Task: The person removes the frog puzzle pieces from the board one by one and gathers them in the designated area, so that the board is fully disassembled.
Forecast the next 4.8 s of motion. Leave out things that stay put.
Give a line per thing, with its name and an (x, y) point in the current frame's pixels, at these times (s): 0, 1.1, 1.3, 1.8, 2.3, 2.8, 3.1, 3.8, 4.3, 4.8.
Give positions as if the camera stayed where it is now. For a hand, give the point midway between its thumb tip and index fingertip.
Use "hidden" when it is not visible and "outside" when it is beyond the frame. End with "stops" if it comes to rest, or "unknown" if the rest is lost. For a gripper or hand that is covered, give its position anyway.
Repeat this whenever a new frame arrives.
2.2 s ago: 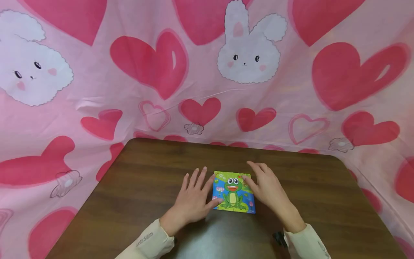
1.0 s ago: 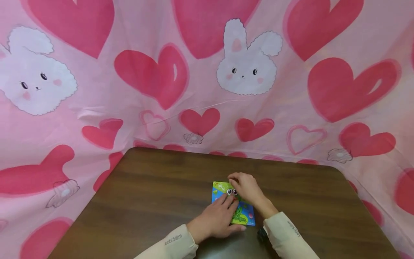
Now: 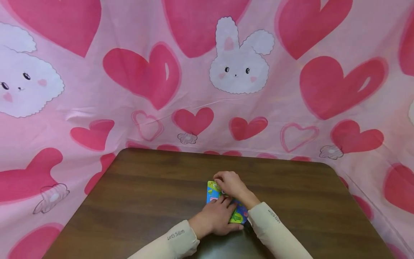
green and blue corner puzzle piece with flower: (213, 186) (213, 186) (213, 186) (213, 186) (213, 185) (213, 185) (213, 185) (225, 179) (238, 179) (251, 180)
right hand: (214, 181) (213, 181) (213, 182) (213, 182) (214, 181) (213, 183) (213, 184) (226, 175) (239, 173) (253, 174)

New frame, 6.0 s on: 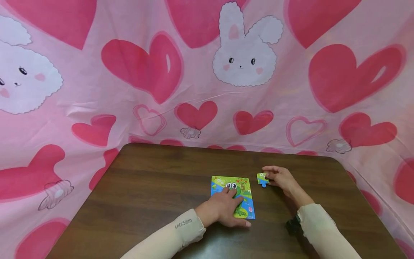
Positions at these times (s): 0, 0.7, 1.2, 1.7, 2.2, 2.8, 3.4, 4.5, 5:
right hand: (266, 173) (268, 172) (265, 170) (254, 172) (242, 173) (233, 175) (228, 174) (222, 180) (222, 180)

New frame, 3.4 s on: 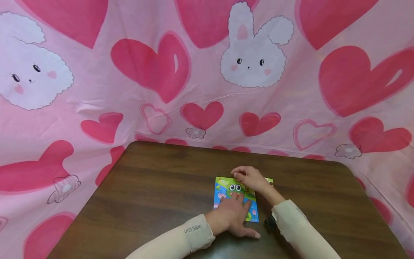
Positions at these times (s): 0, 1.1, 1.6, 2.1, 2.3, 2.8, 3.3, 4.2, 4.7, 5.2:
puzzle piece with frog eyes: (235, 186) (235, 186) (235, 186) (235, 186) (235, 186) (235, 185) (235, 185) (244, 177) (255, 177) (273, 178)
right hand: (233, 176) (226, 181) (226, 181) (228, 180) (229, 180) (232, 181) (232, 183) (242, 173) (251, 173) (270, 172)

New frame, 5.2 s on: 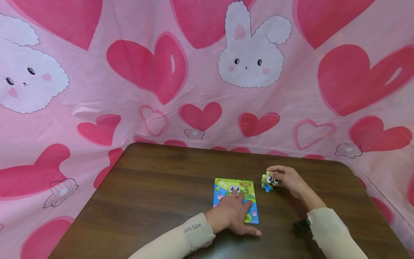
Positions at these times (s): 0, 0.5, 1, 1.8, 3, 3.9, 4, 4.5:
puzzle piece with frog eyes: (272, 178) (286, 180) (291, 184) (288, 186) stops
right hand: (269, 173) (282, 175) (288, 180) (287, 181) (290, 174) (275, 170) (273, 170) (258, 174)

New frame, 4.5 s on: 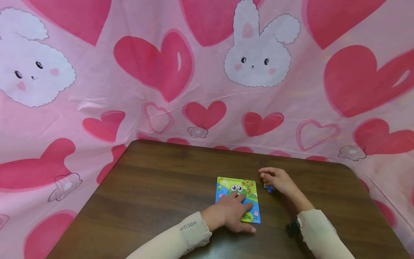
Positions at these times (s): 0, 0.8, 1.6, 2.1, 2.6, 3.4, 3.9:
right hand: (261, 174) (250, 175) (244, 180) (243, 180) (244, 180) (247, 183) (247, 184)

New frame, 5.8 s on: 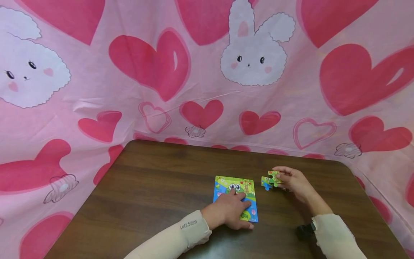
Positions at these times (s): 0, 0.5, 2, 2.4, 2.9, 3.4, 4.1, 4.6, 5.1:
green corner puzzle piece with tree: (274, 178) (293, 181) (312, 189) stops
right hand: (276, 173) (293, 177) (317, 186) (319, 185) (321, 184) (318, 182) (290, 171) (260, 171) (240, 178)

